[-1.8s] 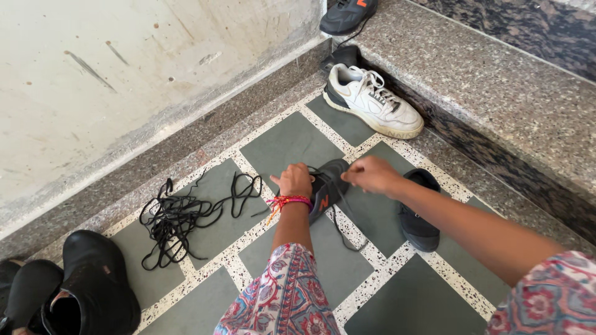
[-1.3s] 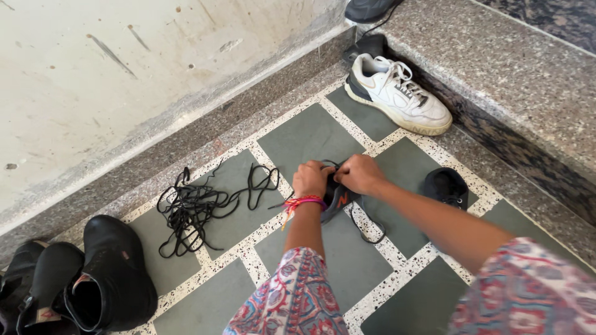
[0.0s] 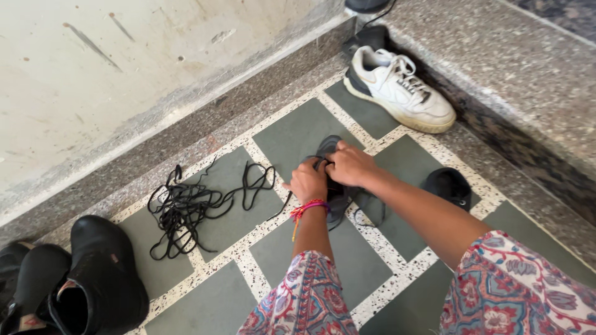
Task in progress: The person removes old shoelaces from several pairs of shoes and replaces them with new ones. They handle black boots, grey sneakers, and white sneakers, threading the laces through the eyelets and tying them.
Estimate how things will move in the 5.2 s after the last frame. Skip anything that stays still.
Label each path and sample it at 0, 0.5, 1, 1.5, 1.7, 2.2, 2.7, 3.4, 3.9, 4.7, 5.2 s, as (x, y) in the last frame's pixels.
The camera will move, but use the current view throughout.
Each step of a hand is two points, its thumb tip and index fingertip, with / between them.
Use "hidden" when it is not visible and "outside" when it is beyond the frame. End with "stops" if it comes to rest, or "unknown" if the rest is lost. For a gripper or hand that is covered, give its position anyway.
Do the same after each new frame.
grey sneaker with orange N logo: (333, 181) (343, 185) (351, 174) (356, 181) (349, 189) (357, 188) (359, 190) (354, 178) (347, 181) (342, 180) (358, 194)
dark grey shoelace: (359, 197) (369, 204) (363, 198) (379, 184) (372, 192) (378, 196) (383, 202) (360, 205) (373, 188) (356, 191) (366, 199)
left hand: (324, 163)/(318, 161) (329, 164)/(325, 169) (335, 154)/(330, 159) (350, 164)/(344, 163) (349, 165)/(345, 164) (351, 165)/(348, 167) (357, 170)/(354, 168) (340, 163)/(338, 165) (336, 172)/(328, 162) (339, 164)/(329, 164) (379, 184)/(354, 177)
right hand: (331, 167)/(331, 160) (341, 191)/(348, 182) (375, 206)/(398, 197) (370, 164)/(374, 161) (350, 176)/(363, 175) (366, 186)/(369, 184) (371, 187)/(376, 185) (362, 221)/(364, 219) (390, 165)/(383, 150) (344, 188)/(348, 169) (378, 178)/(380, 174)

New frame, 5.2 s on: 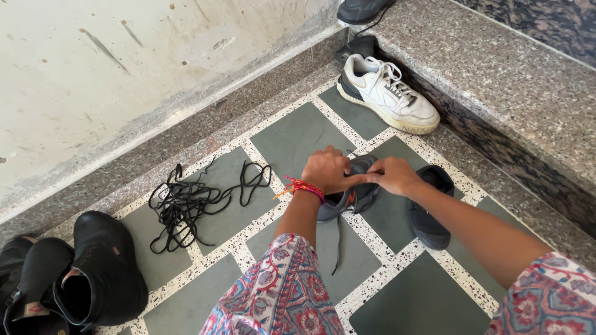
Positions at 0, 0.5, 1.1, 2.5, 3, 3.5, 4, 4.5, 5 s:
grey sneaker with orange N logo: (348, 191) (356, 183) (357, 173) (333, 169) (333, 170) (338, 172) (334, 175) (305, 168) (311, 170)
dark grey shoelace: (358, 197) (369, 190) (372, 183) (363, 184) (384, 173) (370, 190) (368, 194) (366, 192) (371, 204)
left hand: (367, 181)/(344, 175) (356, 181)/(345, 176) (360, 176)/(344, 168) (341, 167)/(334, 162) (339, 164)/(335, 158) (352, 170)/(343, 163) (352, 173)/(341, 165) (312, 168)/(300, 158) (320, 175)/(305, 163)
right hand: (368, 177)/(370, 174) (381, 168)/(385, 168) (388, 168)/(390, 151) (357, 172)/(359, 158) (412, 169)/(414, 165) (365, 174)/(363, 171) (364, 188)/(365, 184) (374, 178)/(373, 172) (384, 207)/(387, 203)

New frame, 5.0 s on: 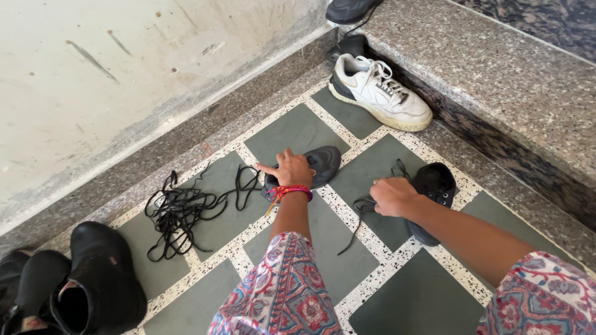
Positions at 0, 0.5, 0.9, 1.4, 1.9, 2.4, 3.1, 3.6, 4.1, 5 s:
grey sneaker with orange N logo: (305, 171) (297, 165) (275, 153) (190, 173) (139, 244) (161, 285) (144, 327) (142, 314) stops
dark grey shoelace: (367, 203) (369, 224) (343, 180) (251, 161) (176, 242) (178, 237) (161, 208) hidden hidden hidden
left hand: (314, 175)/(299, 164) (295, 166)/(280, 157) (275, 147)/(258, 137) (172, 158)/(172, 157) (129, 231)/(132, 229) (153, 268)/(155, 268) (149, 247)/(151, 246) (211, 204)/(206, 192) (258, 180)/(262, 169) (305, 165)/(318, 152)
right hand: (379, 206)/(383, 201) (379, 231)/(376, 224) (345, 172)/(343, 162) (238, 148)/(249, 146) (164, 229)/(172, 229) (177, 235)/(182, 233) (152, 200)/(155, 195) (214, 201)/(215, 179) (263, 175)/(269, 163) (323, 160)/(325, 149)

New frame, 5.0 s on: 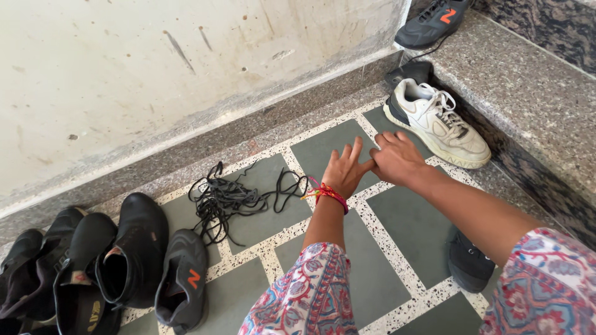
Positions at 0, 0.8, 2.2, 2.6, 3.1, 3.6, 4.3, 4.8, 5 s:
white sneaker: (437, 123) (428, 118) (374, 170) (370, 190) (373, 185) (381, 188) (385, 196) (392, 200) (389, 197)
white shoelace: (446, 110) (446, 110) (376, 157) (374, 165) (381, 169) (384, 166) (390, 163) (393, 164) (390, 168)
left hand: (356, 170)/(371, 159) (364, 165)/(389, 142) (352, 152)/(356, 124) (353, 159)/(359, 131) (362, 159)/(363, 151) (369, 153)/(359, 143) (368, 152)/(365, 149) (371, 151)/(370, 149) (370, 152)/(369, 151)
right hand: (375, 168)/(379, 158) (423, 151)/(447, 114) (390, 178)/(394, 159) (361, 186)/(365, 192) (382, 169)/(388, 167) (377, 150)/(382, 154) (375, 136)/(389, 150) (393, 150)/(398, 133) (389, 181)/(392, 165)

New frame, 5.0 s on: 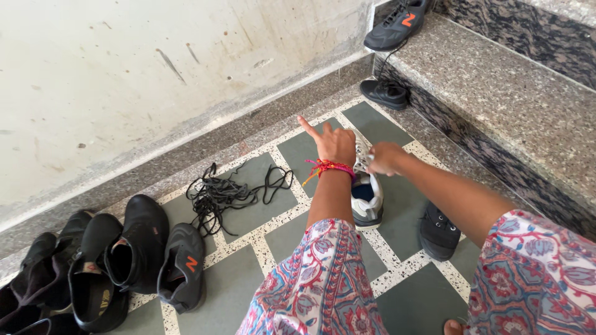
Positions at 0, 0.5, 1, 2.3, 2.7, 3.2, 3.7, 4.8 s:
white sneaker: (364, 182) (354, 179) (352, 181) stops
white shoelace: (362, 156) (356, 159) (353, 157) (351, 165) (353, 168) (352, 170) (353, 168) (347, 168)
left hand: (344, 143)/(345, 144) (333, 151)/(332, 153) (339, 161)/(331, 162) (346, 168)/(343, 161) (350, 171)/(345, 168) (347, 176)/(341, 173) (350, 177)/(345, 171) (342, 168)/(338, 169)
right hand: (368, 172)/(371, 158) (372, 153)/(377, 150) (383, 149)/(385, 148) (353, 168)/(351, 168) (360, 165)/(353, 165) (356, 172)/(352, 168) (352, 175)/(353, 168) (355, 169)/(350, 161)

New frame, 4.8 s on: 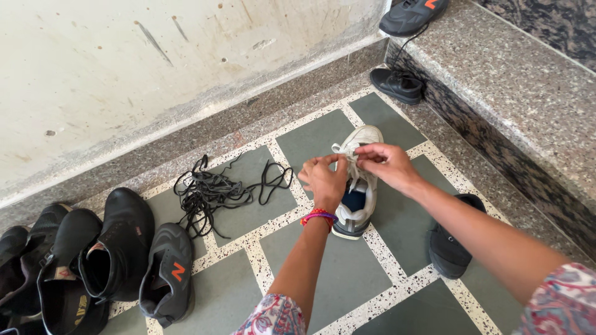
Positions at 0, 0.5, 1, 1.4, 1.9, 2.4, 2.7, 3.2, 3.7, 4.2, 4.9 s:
white shoelace: (351, 160) (355, 163) (359, 159) (352, 160) (360, 158) (359, 154) (358, 154) (354, 161) (359, 158) (358, 158) (378, 126)
left hand: (346, 160)/(340, 160) (342, 157)/(336, 159) (335, 156)/(333, 161) (337, 154)/(341, 155) (355, 176)/(348, 168) (312, 127)/(310, 129) (291, 122)/(293, 121) (348, 172)/(345, 166) (358, 167)/(352, 164) (351, 168)/(336, 161) (347, 81)/(351, 112)
right hand: (361, 162)/(355, 153) (366, 153)/(367, 155) (385, 133)/(381, 122) (357, 168)/(359, 162) (372, 148)/(369, 133) (424, 112)/(417, 106) (438, 109)/(428, 100) (357, 172)/(359, 161) (365, 155)/(359, 157) (361, 167)/(359, 151) (418, 76)/(415, 68)

